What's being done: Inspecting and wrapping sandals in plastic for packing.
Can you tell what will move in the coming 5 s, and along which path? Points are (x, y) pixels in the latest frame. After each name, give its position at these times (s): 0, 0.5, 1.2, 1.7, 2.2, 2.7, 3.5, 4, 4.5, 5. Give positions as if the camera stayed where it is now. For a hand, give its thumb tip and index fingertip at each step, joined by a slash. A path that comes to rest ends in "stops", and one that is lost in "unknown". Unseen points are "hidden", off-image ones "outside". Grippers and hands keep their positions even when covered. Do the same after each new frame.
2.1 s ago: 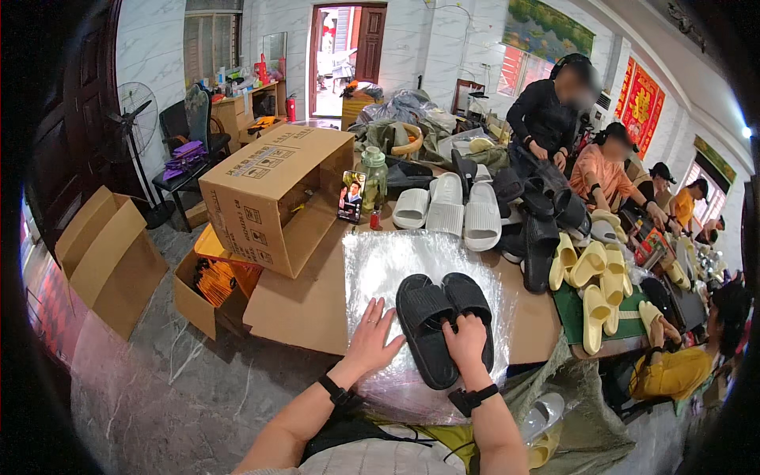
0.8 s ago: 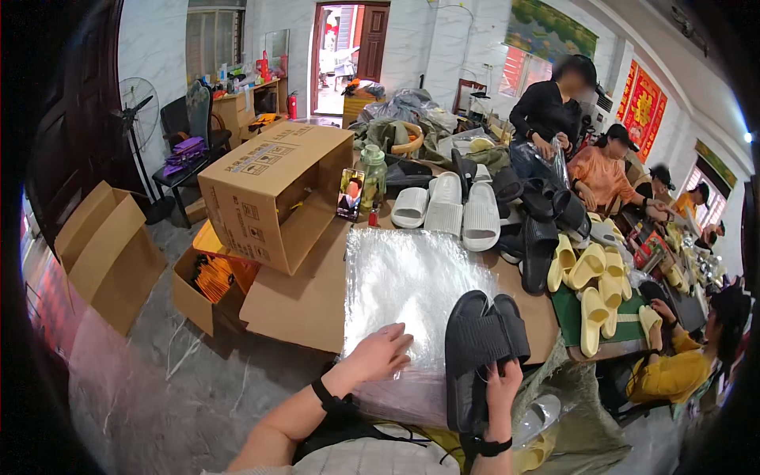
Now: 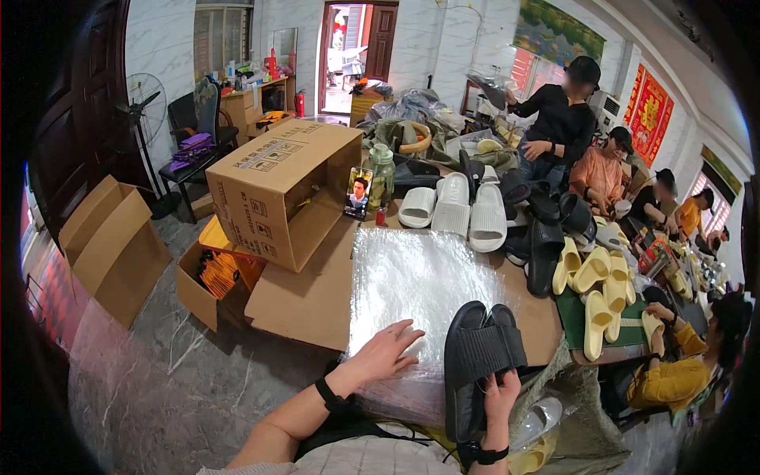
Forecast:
pair of black slide sandals: (482, 359) (480, 360) (483, 359) (492, 359) (456, 376) (424, 381) (453, 373) (463, 362) (440, 362) (441, 374)
left hand: (417, 356)/(421, 332) (411, 379)/(424, 343) (414, 363)/(422, 344) (410, 356)/(421, 345) (412, 344)/(420, 339) (412, 331)/(423, 339) (428, 355)/(445, 332) (424, 355)/(445, 333) (428, 370)/(456, 350) unknown
right hand: (487, 369)/(495, 379) (485, 369)/(492, 375) (486, 371)/(492, 371) (498, 373)/(503, 364) (463, 401)/(473, 376) (442, 407)/(457, 400) (452, 377)/(466, 382) (459, 370)/(473, 376) (445, 367)/(459, 371) (431, 390)/(444, 385)

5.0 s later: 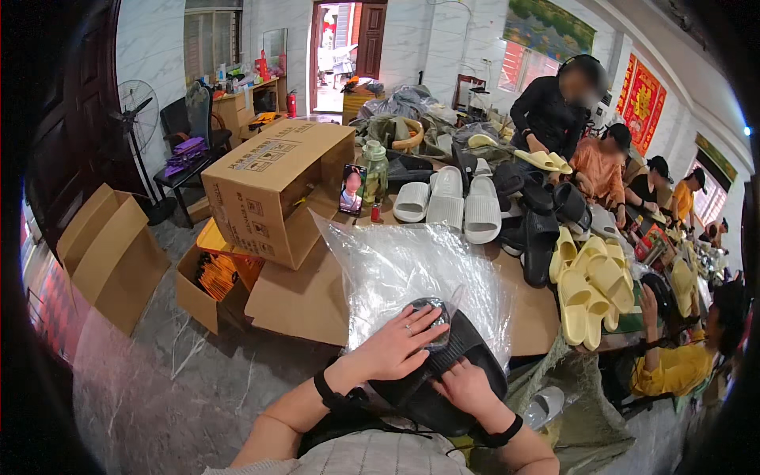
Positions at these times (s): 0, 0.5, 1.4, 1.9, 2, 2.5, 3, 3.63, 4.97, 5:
pair of black slide sandals: (442, 366) (431, 368) (461, 358) (441, 370) (441, 374) (459, 366) (459, 361) (442, 313) (428, 309) (428, 309)
right hand: (432, 382)/(445, 377) (432, 384)/(443, 375) (457, 369)/(470, 370) (442, 392)/(456, 386) (443, 401)/(456, 393) (466, 394)/(479, 378) (456, 381)/(468, 377) (443, 328)/(453, 328) (427, 308)/(440, 311) (430, 310)/(442, 313)

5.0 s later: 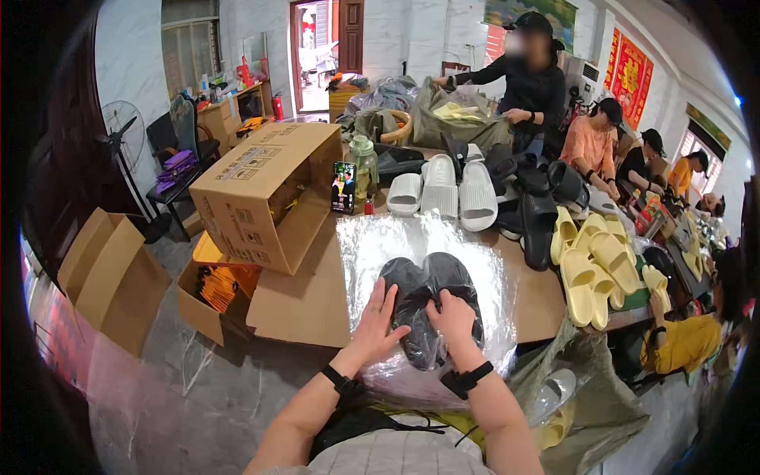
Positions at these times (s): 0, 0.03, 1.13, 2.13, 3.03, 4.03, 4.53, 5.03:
pair of black slide sandals: (430, 303) (430, 303) (555, 415) (564, 420) stops
pair of yellow slide sandals: (615, 262) (615, 262) (615, 262) (615, 262) (579, 272) (512, 299) (465, 314) (484, 304)
pair of yellow slide sandals: (587, 291) (587, 291) (587, 291) (573, 295) (547, 304) stops
clear plastic bag: (427, 297) (428, 297) (555, 415) (564, 420) stops
left hand: (409, 328)/(393, 285) (410, 328)/(393, 285) (390, 325)/(387, 288) (400, 340)/(399, 308) (406, 340)/(402, 309) (408, 338)/(404, 308) (409, 338)/(401, 306) (408, 353)/(409, 333)
right hand: (430, 302)/(443, 304) (433, 303)/(445, 306) (568, 415)/(571, 420) (554, 321)/(574, 316) (549, 282)/(557, 280) (522, 289)/(523, 289) (459, 321)/(473, 321) (488, 306)/(495, 313)

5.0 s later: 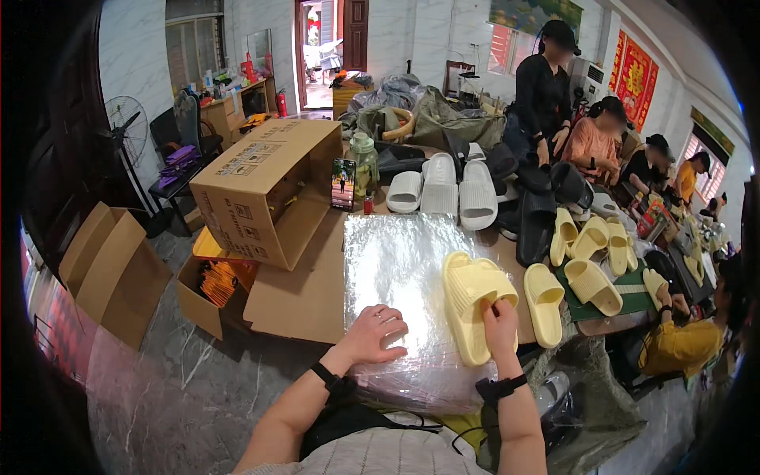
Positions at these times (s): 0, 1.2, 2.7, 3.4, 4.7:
pair of yellow slide sandals: (479, 303) (530, 331) (509, 339) (444, 364) (445, 296)
left hand: (403, 351)/(404, 331) (397, 326)/(402, 319) (411, 348)/(417, 334) (408, 311)/(415, 302) (446, 396)/(468, 371)
right hand: (485, 305)/(492, 312) (521, 348)/(521, 337) (509, 347)/(511, 335) (458, 380)/(463, 368) (445, 311)/(457, 299)

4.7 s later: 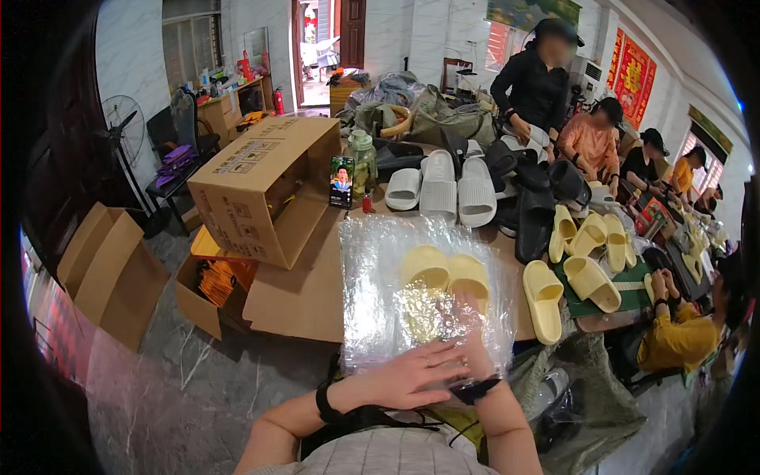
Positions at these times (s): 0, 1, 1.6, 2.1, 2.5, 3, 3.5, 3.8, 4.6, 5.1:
pair of yellow slide sandals: (443, 293) (441, 294) (438, 286) (442, 292) (434, 293) (436, 299) (542, 343) (593, 380) (569, 376) (575, 382)
clear plastic bag: (425, 297) (426, 300) (427, 299) (432, 300) (424, 301) (427, 305) (541, 357) (588, 383) (569, 378) (575, 382)
left hand: (445, 392)/(466, 367) (390, 319)/(394, 294) (391, 319)/(391, 290) (392, 320)/(382, 284) (397, 321)/(383, 285) (396, 321)/(383, 286) (387, 324)/(378, 289) (384, 324)/(377, 287) (390, 325)/(380, 287) (393, 327)/(381, 289)
right hand: (442, 308)/(453, 296) (432, 293)/(450, 299) (422, 280)/(438, 291) (433, 283)/(440, 290) (432, 287)/(442, 294) (445, 295)/(450, 302) (567, 342)/(559, 345) (584, 383)/(579, 391) (556, 354)/(572, 358) (563, 292)/(566, 293)

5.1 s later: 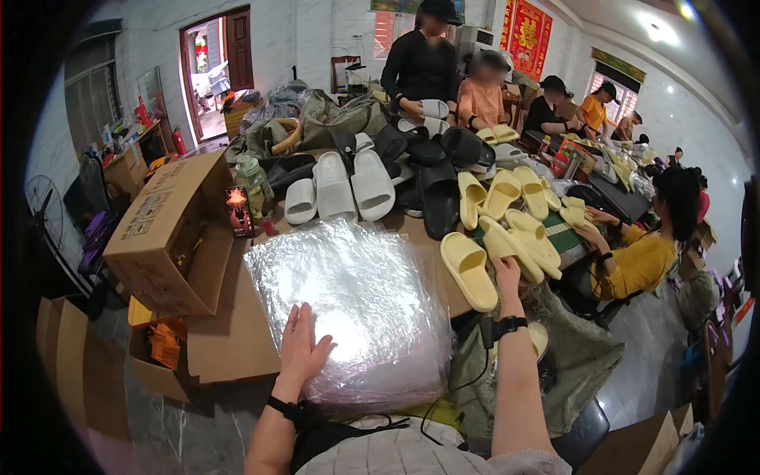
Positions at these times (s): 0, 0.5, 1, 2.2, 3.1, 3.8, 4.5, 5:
pair of yellow slide sandals: (468, 271) (468, 271) (480, 260) (373, 315) (402, 311) (462, 307) (438, 321) (376, 365)
clear plastic bag: (353, 311) (353, 311) (353, 311) (353, 311) (353, 311) (353, 311) (339, 308) (339, 299)
left hand: (328, 341)/(304, 307) (326, 342)/(301, 309) (332, 341)/(306, 308) (331, 341)/(306, 309) (326, 361)/(317, 334) (345, 352)/(347, 333) (335, 339)/(336, 326) (339, 335)/(343, 329)
right hand: (491, 256)/(496, 255) (460, 264)/(472, 258) (477, 256)/(486, 262) (367, 315)/(385, 315) (384, 307)/(398, 311) (463, 316)/(466, 314) (461, 325)/(463, 311) (407, 368)/(405, 348)

